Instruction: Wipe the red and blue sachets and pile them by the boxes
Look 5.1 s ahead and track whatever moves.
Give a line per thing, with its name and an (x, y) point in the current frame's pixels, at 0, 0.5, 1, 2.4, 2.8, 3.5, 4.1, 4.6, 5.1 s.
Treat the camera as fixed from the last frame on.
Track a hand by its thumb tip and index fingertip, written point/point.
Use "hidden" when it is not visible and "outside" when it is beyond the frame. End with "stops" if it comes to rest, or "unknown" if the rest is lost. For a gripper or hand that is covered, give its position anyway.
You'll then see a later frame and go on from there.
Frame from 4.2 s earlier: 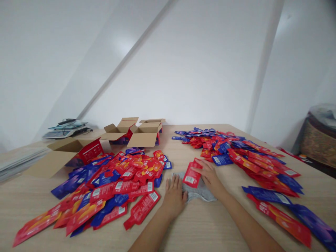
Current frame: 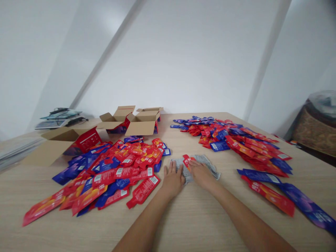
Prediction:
red sachet: (188, 162) (197, 157) (189, 168) (131, 187) stops
blue sachet: (219, 146) (219, 146) (219, 146) (186, 168) (199, 161) (187, 166) (195, 162) (188, 162) (187, 161)
grey cloth: (200, 166) (192, 170) (194, 170) (199, 166) (191, 168) (201, 164) (192, 168) (195, 168) (199, 165)
left hand: (183, 177)/(182, 166) (183, 175)/(182, 163) (177, 169)/(179, 166) (186, 176)/(182, 167) stops
right hand: (193, 170)/(187, 165) (199, 162)/(194, 155) (193, 170)/(183, 167) (190, 168)/(187, 160) (205, 160)/(200, 153) (188, 167)/(184, 162) (201, 161)/(193, 156) (195, 162)/(189, 160) (191, 164)/(188, 157)

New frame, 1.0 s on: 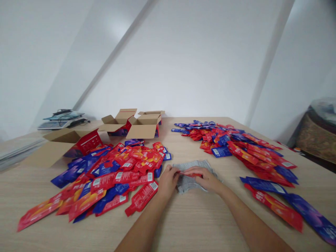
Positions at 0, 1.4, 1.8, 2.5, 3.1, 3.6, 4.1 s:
red sachet: (191, 174) (131, 193) stops
blue sachet: (222, 152) (188, 174) (201, 166) (188, 171) (197, 167) (189, 167) (189, 167)
grey cloth: (195, 176) (201, 173) (193, 174) (203, 170) (194, 174) (197, 175) (201, 171)
left hand: (178, 174)/(180, 171) (187, 182)/(183, 172) stops
right hand: (195, 176)/(184, 173) (192, 173)/(188, 165) (207, 166)/(202, 158) (189, 173)/(185, 167) (203, 167)/(195, 162) (197, 168)/(190, 165) (192, 170)/(190, 162)

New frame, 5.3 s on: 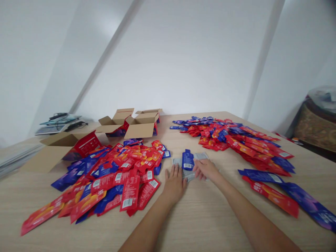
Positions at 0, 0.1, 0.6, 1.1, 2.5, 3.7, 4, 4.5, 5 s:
blue sachet: (188, 160) (187, 160) (188, 154) (189, 150) (141, 167) stops
red sachet: hidden hidden hidden hidden (214, 148) (201, 155) (191, 166) (195, 175) (195, 174)
grey cloth: (194, 167) (194, 167) (200, 164) (195, 165) (196, 167) (192, 168) (192, 167) (196, 168) (192, 167)
right hand: (195, 158)/(193, 168) (195, 158)/(193, 164) (186, 164)/(186, 160) (186, 154)/(185, 154) (215, 143)/(216, 145) (205, 157)/(201, 156) (199, 159)/(197, 164) (197, 186)/(190, 175) (197, 163)/(194, 155)

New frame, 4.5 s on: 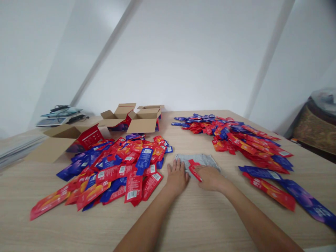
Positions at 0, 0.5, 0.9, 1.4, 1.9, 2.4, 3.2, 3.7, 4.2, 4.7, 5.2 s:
red sachet: (196, 170) (196, 169) (194, 166) (193, 165) (179, 141) hidden hidden hidden hidden hidden hidden
red sachet: (219, 146) (219, 146) (219, 146) (219, 146) (219, 146) (215, 143) (188, 160) (199, 153) (186, 159) (200, 154) (192, 159)
grey cloth: (197, 163) (194, 162) (198, 160) (196, 162) (192, 161) (196, 161) (198, 161) (191, 164) (199, 162) (190, 164) (191, 162)
right hand: (199, 180)/(191, 170) (199, 158)/(196, 151) (194, 162)/(190, 156) (191, 162)/(197, 156) (184, 142)/(186, 135) (214, 152)/(215, 148) (190, 166)/(186, 157) (204, 160)/(202, 151) (190, 166)/(185, 158) (203, 162)/(202, 152) (195, 158)/(193, 149)

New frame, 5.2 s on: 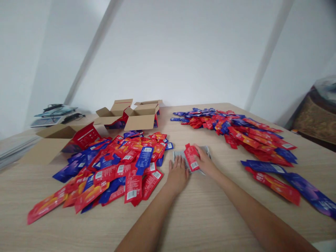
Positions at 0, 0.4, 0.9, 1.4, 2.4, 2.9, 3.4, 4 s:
red sachet: (193, 157) (191, 165) (194, 153) (188, 151) (160, 130) stops
grey cloth: (192, 159) (195, 159) (194, 164) (192, 159) (195, 160) (195, 160) (196, 159) (199, 157)
right hand: (196, 155)/(193, 146) (192, 173)/(190, 168) (200, 152)/(196, 141) (191, 157)/(188, 151) (214, 138)/(215, 134) (229, 141)/(226, 140) (201, 151)/(198, 151) (191, 164)/(184, 157)

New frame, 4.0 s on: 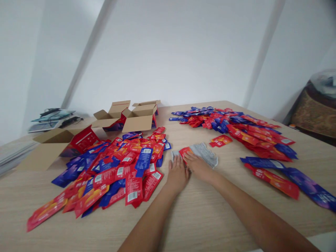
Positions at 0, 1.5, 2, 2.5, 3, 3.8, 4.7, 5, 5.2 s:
red sachet: (186, 153) (182, 154) (182, 151) (200, 144) (198, 149) (194, 152) (192, 148) (200, 143) (202, 139)
grey cloth: (198, 155) (198, 156) (199, 155) (193, 159) (196, 161) (192, 157) stops
right hand: (190, 162)/(183, 156) (192, 160)/(185, 155) (188, 161)/(180, 154) (206, 151)/(203, 145) (203, 141)/(204, 136) (194, 154)/(192, 146) (195, 156)/(191, 150) (196, 151)/(198, 144) (201, 144)/(201, 142)

